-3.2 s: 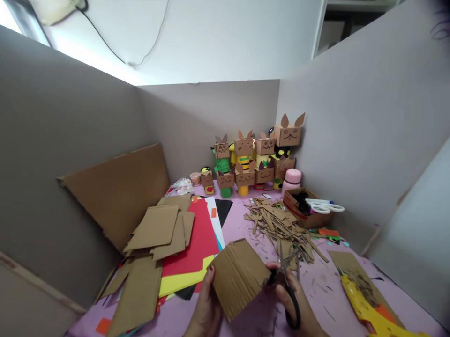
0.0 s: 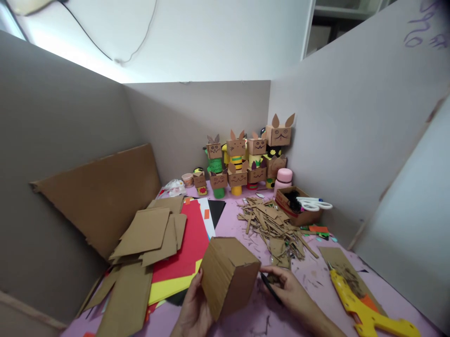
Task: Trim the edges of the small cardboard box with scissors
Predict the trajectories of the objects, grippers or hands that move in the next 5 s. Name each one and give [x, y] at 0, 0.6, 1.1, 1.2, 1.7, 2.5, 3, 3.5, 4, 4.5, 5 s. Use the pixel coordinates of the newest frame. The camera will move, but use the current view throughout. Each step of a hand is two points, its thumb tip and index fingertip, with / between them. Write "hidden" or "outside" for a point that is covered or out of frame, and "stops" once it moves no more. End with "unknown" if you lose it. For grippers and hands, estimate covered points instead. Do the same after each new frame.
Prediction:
small brown cardboard box: [230, 276] [220, 270] [218, 266] [218, 267] [222, 269] [222, 271] [220, 269] [222, 271] [224, 271] [229, 271] [246, 284]
black-handled scissors: [267, 283] [270, 280] [268, 290] [268, 290] [266, 290] [266, 291] [266, 291] [267, 292] [266, 291] [270, 272] [275, 282]
left hand: [209, 271]/[219, 269] [201, 268]/[204, 257] [196, 265]/[199, 253] [197, 265]/[199, 251] [200, 265]/[200, 251] [200, 265]/[202, 250] [198, 264]/[204, 253] [200, 264]/[203, 252] [204, 267]/[203, 250] [205, 262]/[225, 263] [219, 272]/[252, 288]
right hand: [260, 285]/[256, 272] [275, 292]/[262, 272] [267, 307]/[259, 282] [266, 308]/[258, 282] [266, 312]/[257, 284] [264, 307]/[255, 284] [264, 309]/[254, 283] [264, 310]/[254, 285] [262, 301]/[253, 284] [265, 285]/[262, 258] [273, 292]/[258, 256]

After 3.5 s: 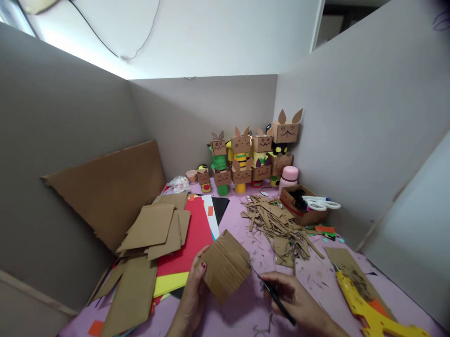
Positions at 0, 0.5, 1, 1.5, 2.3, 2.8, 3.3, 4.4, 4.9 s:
small brown cardboard box: [225, 267] [227, 268] [232, 267] [250, 281] [280, 257] [280, 258] [274, 264] [236, 262] [233, 260]
black-handled scissors: [270, 290] [270, 289] [273, 270] [279, 281] [255, 276] [256, 278] [250, 286] [266, 283] [267, 278]
left hand: [204, 260]/[207, 248] [207, 263]/[206, 246] [208, 258]/[228, 259] [222, 268]/[255, 285] [263, 310]/[270, 300] [274, 332]/[280, 302] [252, 302]/[246, 281] unknown
right hand: [267, 307]/[257, 282] [265, 298]/[256, 281] [269, 283]/[265, 256] [277, 291]/[262, 254] [297, 269]/[268, 261] [283, 269]/[262, 264] [283, 272]/[257, 273] [265, 270]/[245, 283] [261, 272]/[257, 271]

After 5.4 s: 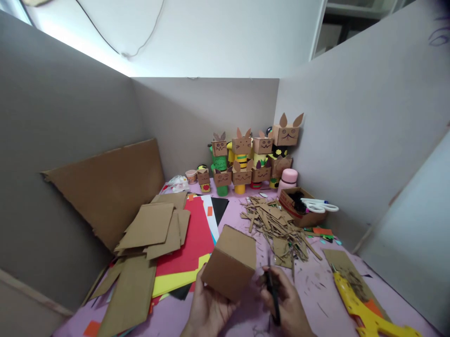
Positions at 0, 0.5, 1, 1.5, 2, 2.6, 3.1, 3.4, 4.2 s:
small brown cardboard box: [230, 262] [229, 258] [247, 272] [254, 294] [264, 303] [244, 275] [228, 277] [227, 286] [241, 279]
black-handled scissors: [271, 286] [271, 279] [277, 275] [280, 270] [280, 265] [280, 266] [277, 274] [275, 279] [278, 273]
left hand: [210, 266]/[224, 265] [213, 267]/[207, 250] [224, 289]/[224, 272] [241, 315]/[230, 255] unknown
right hand: [257, 295]/[261, 273] [262, 282]/[262, 268] [269, 274]/[261, 258] [276, 267]/[269, 256] [279, 262]/[272, 255] [276, 262]/[274, 252] [268, 271]/[267, 259] [267, 279]/[264, 263] [272, 277]/[268, 258]

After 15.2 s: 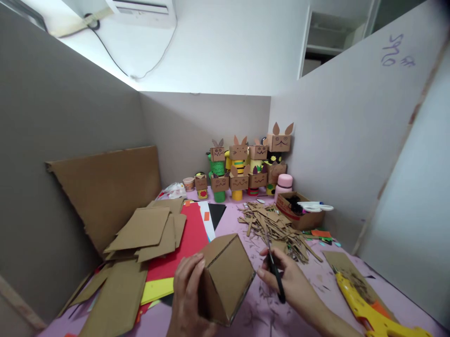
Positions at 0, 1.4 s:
small brown cardboard box: [225, 278] [249, 304]
black-handled scissors: [273, 267] [284, 309]
left hand: [214, 292]/[202, 261] outside/[223, 269]
right hand: [255, 269]/[259, 259] outside/[261, 264]

